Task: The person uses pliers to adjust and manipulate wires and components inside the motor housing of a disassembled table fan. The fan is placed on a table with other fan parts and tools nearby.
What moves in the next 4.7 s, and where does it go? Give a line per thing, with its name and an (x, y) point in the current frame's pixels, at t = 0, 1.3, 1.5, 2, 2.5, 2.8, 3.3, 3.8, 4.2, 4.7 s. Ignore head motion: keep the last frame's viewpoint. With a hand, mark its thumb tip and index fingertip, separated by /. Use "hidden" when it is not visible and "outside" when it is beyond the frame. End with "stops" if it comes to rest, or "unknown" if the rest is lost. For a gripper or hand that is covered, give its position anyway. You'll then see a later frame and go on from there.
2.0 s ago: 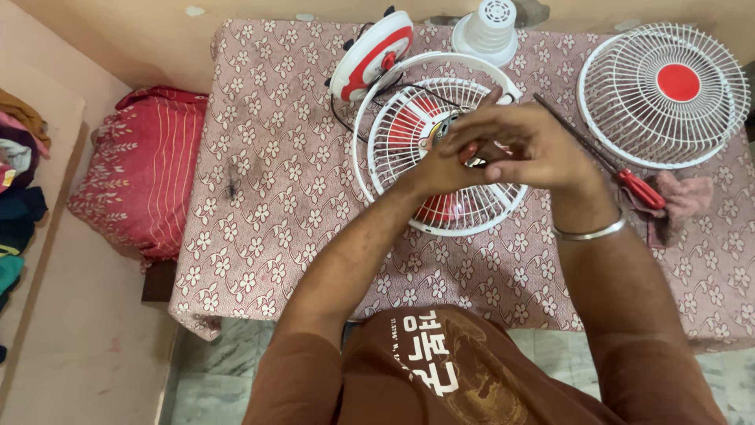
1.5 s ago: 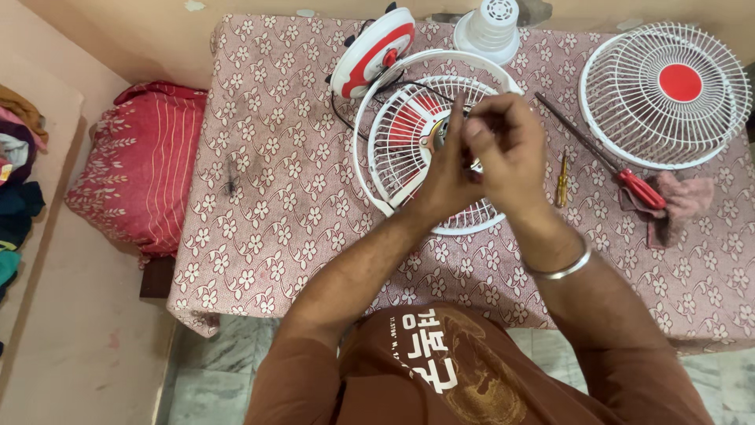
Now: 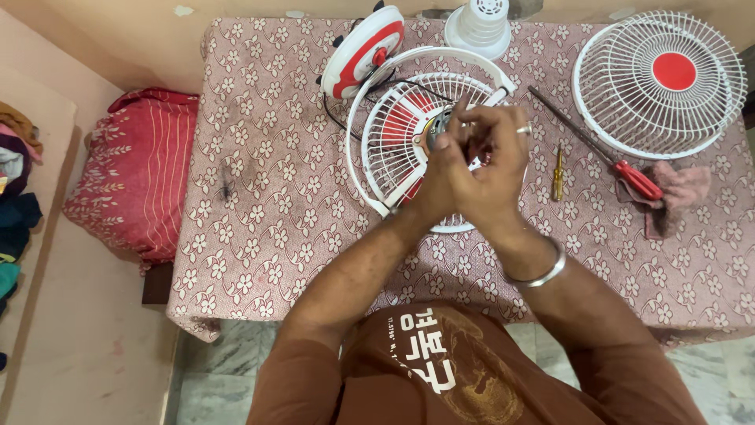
red-handled pliers: (475, 151) (476, 152) (473, 152) (474, 156) (476, 156) (470, 134) (474, 138) (475, 156) (489, 139) (482, 136)
left hand: (501, 159)/(464, 92) (490, 175)/(498, 128) (499, 173)/(480, 106) (503, 180)/(468, 98) (488, 187)/(474, 102) (493, 188)/(460, 109) (497, 178)/(494, 118) (390, 207)/(344, 190) (399, 211)/(383, 201) (403, 210)/(409, 200)
right hand: (448, 139)/(469, 124) (453, 146)/(464, 104) (454, 154)/(486, 114) (466, 134)/(473, 110) (461, 163)/(475, 121) (456, 125)/(488, 113) (461, 165)/(458, 113) (491, 118)/(502, 99) (519, 87)/(530, 78) (480, 122)/(487, 84)

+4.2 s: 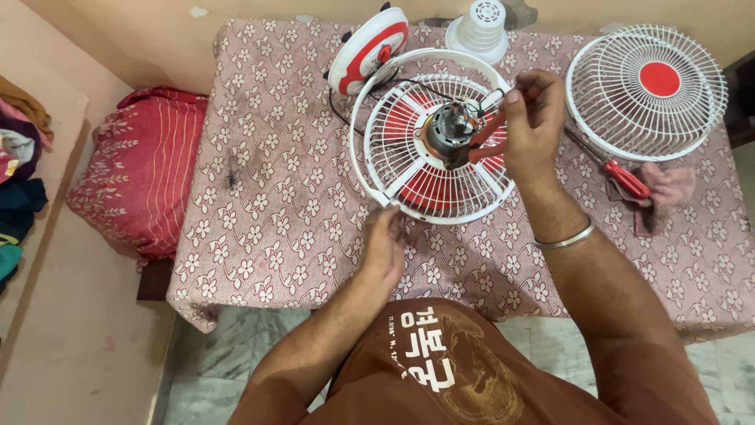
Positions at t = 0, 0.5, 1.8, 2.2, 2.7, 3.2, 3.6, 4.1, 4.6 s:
red-handled pliers: (484, 138) (476, 134) (483, 125) (481, 127) (496, 153) (494, 173) (486, 173) (473, 168) (471, 167)
white and red table fan with exposed motor: (435, 136) (436, 139) (430, 142) (431, 138) (445, 158) (453, 174) (433, 177) (438, 186) (439, 185)
left hand: (397, 211)/(381, 202) (402, 210)/(407, 201) (395, 198)/(379, 192) (402, 197)/(378, 191) (361, 216)/(410, 191) (400, 200)/(441, 199) (386, 207)/(427, 206) (383, 220)/(429, 214) (382, 221)/(423, 219)
right hand: (511, 89)/(521, 80) (475, 120)/(480, 84) (499, 110)/(515, 63) (494, 113)/(503, 66) (521, 142)/(529, 104) (536, 172)/(518, 143) (530, 180)/(513, 152) (514, 178)/(499, 148) (510, 175)/(496, 143)

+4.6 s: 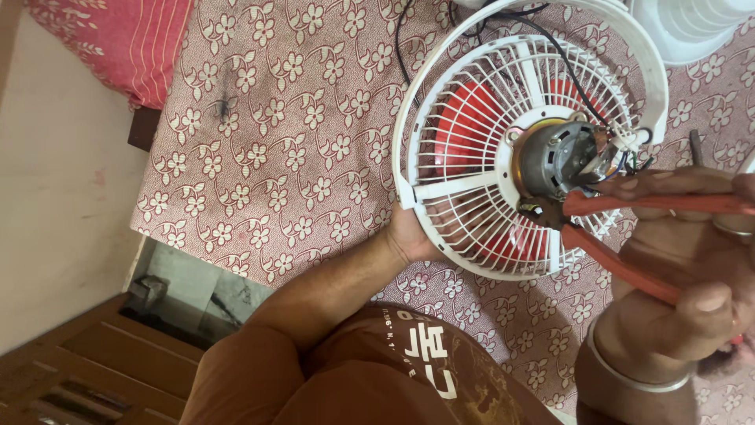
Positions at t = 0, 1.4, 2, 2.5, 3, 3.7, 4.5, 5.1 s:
red-handled pliers: (619, 228) (610, 222) (607, 219) (590, 215) (613, 216) (607, 231) (554, 195) (562, 182)
white and red table fan with exposed motor: (527, 146) (527, 145) (525, 143) (526, 141) (525, 142) (529, 143) (517, 123) (524, 106)
left hand: (427, 161)/(482, 185) (422, 161)/(489, 176) (419, 155)/(492, 168) (416, 158)/(497, 164) (418, 154)/(497, 172) (425, 150)/(499, 171) (390, 170)/(435, 165) (626, 173)/(669, 92)
right hand: (687, 302)/(699, 218) (676, 263)/(687, 199) (615, 211)/(658, 190) (647, 229)/(623, 220) outside/(715, 198) (623, 293)/(664, 197) (596, 111)/(685, 125) (546, 77)/(661, 93)

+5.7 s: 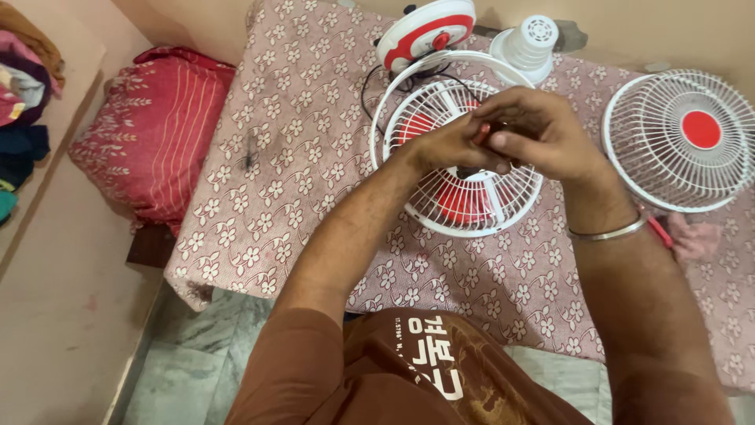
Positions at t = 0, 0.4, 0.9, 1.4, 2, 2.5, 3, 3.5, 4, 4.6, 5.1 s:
red-handled pliers: (484, 136) (488, 141) (489, 153) (484, 159) (484, 150) (492, 154) (499, 146) (501, 150) (503, 157) (477, 151) (498, 171)
white and red table fan with exposed motor: (455, 142) (461, 139) (464, 140) (461, 137) (465, 136) stops
left hand: (505, 172)/(532, 132) (490, 180)/(481, 93) (461, 220)/(438, 125) (461, 218)/(437, 124) (497, 179)/(490, 134) (496, 185)/(494, 147) (476, 186)/(489, 162) (457, 213)/(450, 120) (472, 213)/(460, 126) (466, 213)/(460, 132) (470, 213)/(455, 124)
right hand: (494, 137)/(478, 112) (493, 135)/(485, 118) (503, 153)/(468, 135) (498, 123)/(503, 113) (486, 123)/(494, 94) (597, 59)/(467, 94) (558, 149)/(448, 168) (538, 139)/(487, 147) (535, 138)/(502, 146) (474, 181)/(442, 154) (498, 184)/(497, 163)

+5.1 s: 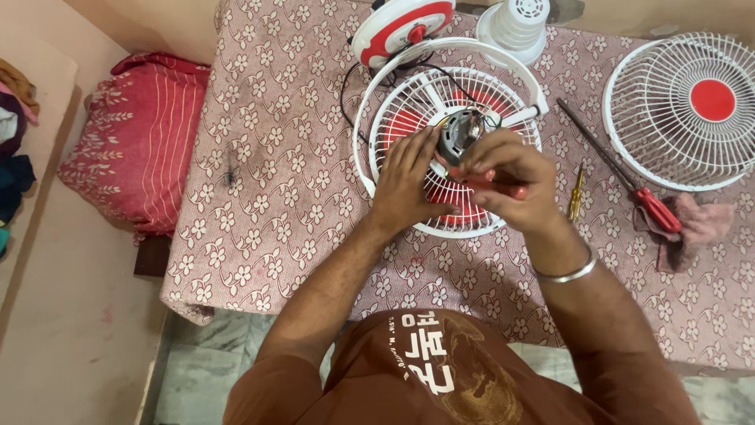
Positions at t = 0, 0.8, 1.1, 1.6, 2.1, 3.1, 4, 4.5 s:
red-handled pliers: (474, 179) (474, 194) (487, 169) (475, 155) (473, 163) (469, 157) (462, 153) (464, 155)
left hand: (459, 215)/(434, 128) (455, 201)/(455, 167) (461, 183)/(465, 158) (456, 160)/(463, 133) (452, 163)/(457, 143) (459, 225)/(433, 133) stops
right hand: (475, 193)/(474, 171) (493, 166)/(483, 155) (518, 139)/(506, 127) (509, 144)/(489, 132) (475, 180)/(444, 130) (485, 126)/(488, 110) (470, 163)/(451, 124) (473, 146)/(457, 129)

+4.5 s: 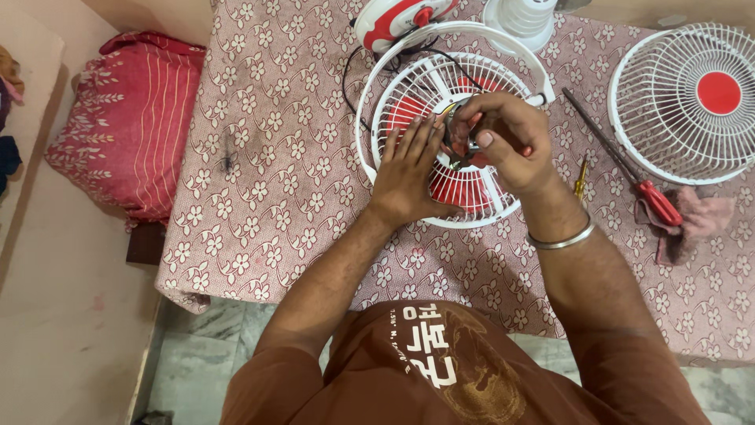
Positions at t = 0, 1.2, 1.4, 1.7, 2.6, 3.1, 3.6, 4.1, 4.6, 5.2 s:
right hand: (482, 135)/(465, 117) (483, 134)/(478, 132) (484, 135)/(469, 121) (496, 136)/(478, 108) (503, 139)/(487, 88) (502, 138)/(472, 117) (513, 141)/(505, 108) (504, 138)/(467, 113) (525, 138)/(513, 100) (510, 142)/(466, 126)

